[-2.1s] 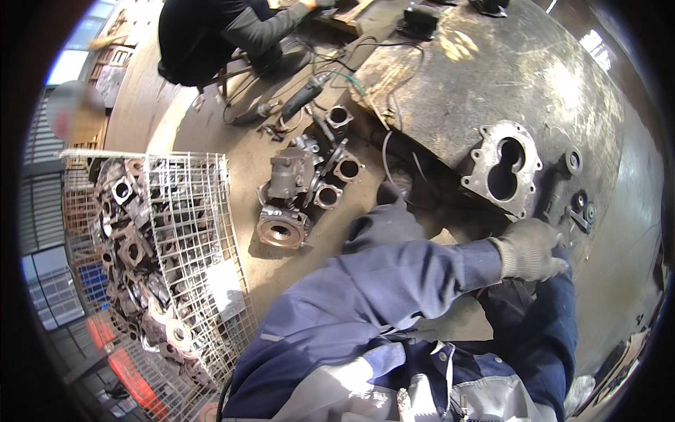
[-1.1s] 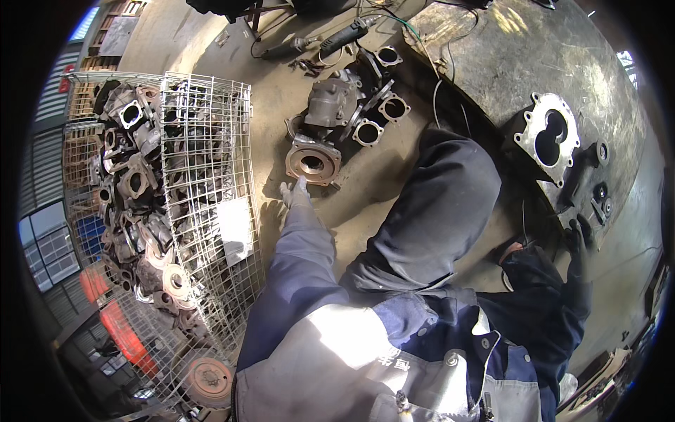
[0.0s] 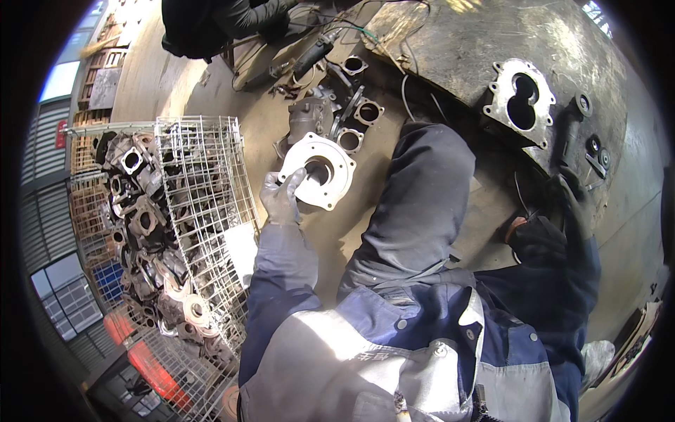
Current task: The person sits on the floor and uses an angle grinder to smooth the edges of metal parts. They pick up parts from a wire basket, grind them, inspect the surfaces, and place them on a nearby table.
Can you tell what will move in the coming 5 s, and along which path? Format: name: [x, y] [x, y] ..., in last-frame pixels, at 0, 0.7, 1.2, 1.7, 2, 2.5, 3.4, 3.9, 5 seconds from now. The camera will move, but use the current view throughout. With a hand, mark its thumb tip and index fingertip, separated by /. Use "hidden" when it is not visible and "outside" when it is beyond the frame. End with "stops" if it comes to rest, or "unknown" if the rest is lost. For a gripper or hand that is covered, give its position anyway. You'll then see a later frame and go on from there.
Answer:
round flanged metal housing: [317, 172] [600, 162] [609, 161] [601, 149] [596, 152] [583, 150] [572, 171] [573, 181] [587, 131]
left hand: [301, 172]/[288, 175] [456, 108]/[465, 81] [534, 97]/[537, 91] [535, 88]/[535, 91] [541, 90]/[541, 90] [549, 157]/[549, 147] [545, 181]/[553, 170] [560, 180]/[568, 162] [540, 142]/[544, 119]
right hand: [561, 180]/[559, 167] [568, 186]/[551, 163] [574, 187]/[568, 166] [571, 186]/[573, 168] [569, 182]/[562, 167] [562, 181]/[580, 160] [534, 195]/[549, 177] [548, 186]/[556, 176] [589, 154]/[571, 135]

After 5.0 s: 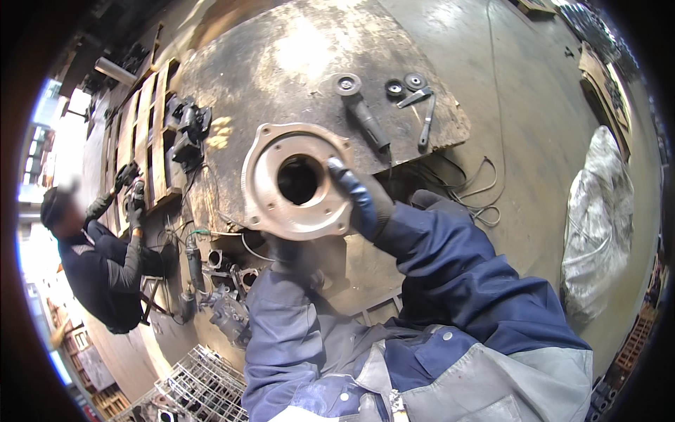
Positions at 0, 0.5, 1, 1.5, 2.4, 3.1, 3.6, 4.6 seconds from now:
round flanged metal housing: [299, 180] [281, 189] [251, 217] [261, 210] [252, 209] [252, 210] [251, 208] [216, 224]
thin metal scraper with dark handle: [426, 123] [426, 123] [426, 123] [436, 110] [299, 171] [298, 167] [298, 166] [280, 196]
left hand: [313, 208]/[299, 189] [269, 197]/[270, 178] [232, 224]/[237, 204] [238, 222]/[240, 203] [241, 222]/[241, 204] [241, 221]/[240, 202] [242, 219]/[241, 201] [207, 232]/[222, 201]
right hand: [338, 169]/[321, 171] [335, 203]/[332, 206] [417, 138]/[426, 121] [439, 121]/[442, 115] [337, 171]/[334, 134] [333, 172]/[331, 141] [336, 171]/[329, 145] [349, 209]/[324, 183]

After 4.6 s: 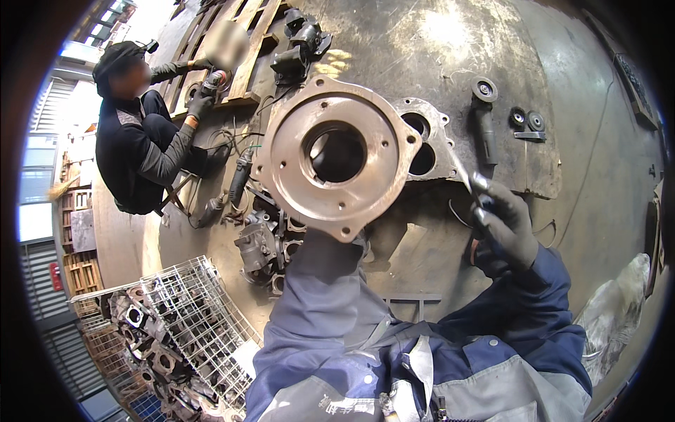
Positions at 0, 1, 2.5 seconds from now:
round flanged metal housing: [337, 156] [385, 193] [356, 229]
left hand: [325, 160]/[353, 135] [338, 175]/[371, 150] [334, 188]/[387, 157]
right hand: [479, 215]/[471, 179] [439, 249]/[430, 238] [437, 273]/[422, 256]

